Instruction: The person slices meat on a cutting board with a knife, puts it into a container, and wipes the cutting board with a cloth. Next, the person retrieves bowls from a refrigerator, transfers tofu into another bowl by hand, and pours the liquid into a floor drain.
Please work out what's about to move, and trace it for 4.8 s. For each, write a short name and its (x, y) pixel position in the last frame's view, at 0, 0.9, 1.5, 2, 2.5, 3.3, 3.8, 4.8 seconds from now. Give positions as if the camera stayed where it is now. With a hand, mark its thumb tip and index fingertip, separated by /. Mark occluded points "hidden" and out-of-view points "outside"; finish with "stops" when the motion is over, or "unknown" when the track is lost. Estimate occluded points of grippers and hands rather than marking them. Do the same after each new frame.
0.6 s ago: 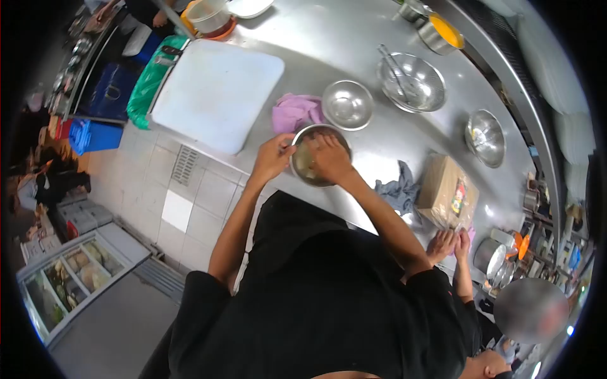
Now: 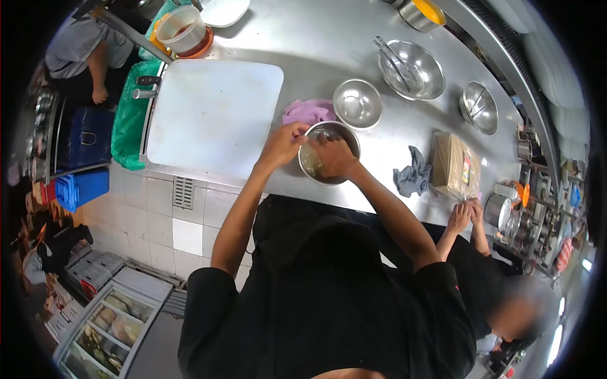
handful of white tofu cubes: hidden hidden (310, 152) (324, 150) (352, 102) stops
handful of white tofu cubes: hidden hidden hidden hidden (324, 161) hidden hidden (310, 159)
left hand: (306, 135)/(308, 127) (226, 151)/(232, 146) (256, 136)/(261, 132) (270, 131)/(275, 129) (273, 134)/(278, 132) (302, 148)/(299, 135) (299, 150)/(299, 139) (280, 133)/(283, 128)
right hand: (322, 167)/(313, 140) (312, 162)/(311, 148) (310, 162)/(306, 142) (322, 158)/(315, 138) (350, 105)/(358, 91) (309, 161)/(316, 146) (311, 160)/(315, 151) (302, 151)/(307, 142)

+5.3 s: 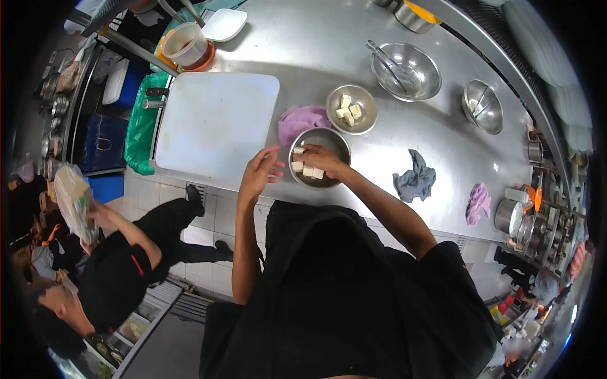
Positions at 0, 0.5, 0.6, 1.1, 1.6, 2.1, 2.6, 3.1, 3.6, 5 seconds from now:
deep steel pot: (320, 157) (320, 157) (320, 157) (317, 162) (234, 226) (173, 227) (188, 194) (190, 182) (190, 181) (163, 208)
handful of white tofu cubes: (307, 166) (325, 173) (337, 166) (358, 115) (281, 167) hidden hidden hidden hidden hidden
left hand: (273, 151)/(277, 146) (285, 158)/(282, 152) (287, 160)/(283, 154) (297, 170)/(291, 174) (224, 241)/(218, 247) (173, 240)/(170, 245) (182, 207)/(183, 208) (192, 206)/(198, 207) (192, 205)/(199, 206) (204, 223)/(208, 224)
right hand: (294, 152)/(296, 152) (305, 162)/(302, 160) (318, 150)/(312, 151) (346, 103)/(351, 93) (252, 252)/(244, 238) (184, 243)/(182, 236) (192, 202)/(192, 201) (191, 185)/(192, 184) (190, 183)/(194, 181) (162, 204)/(173, 203)

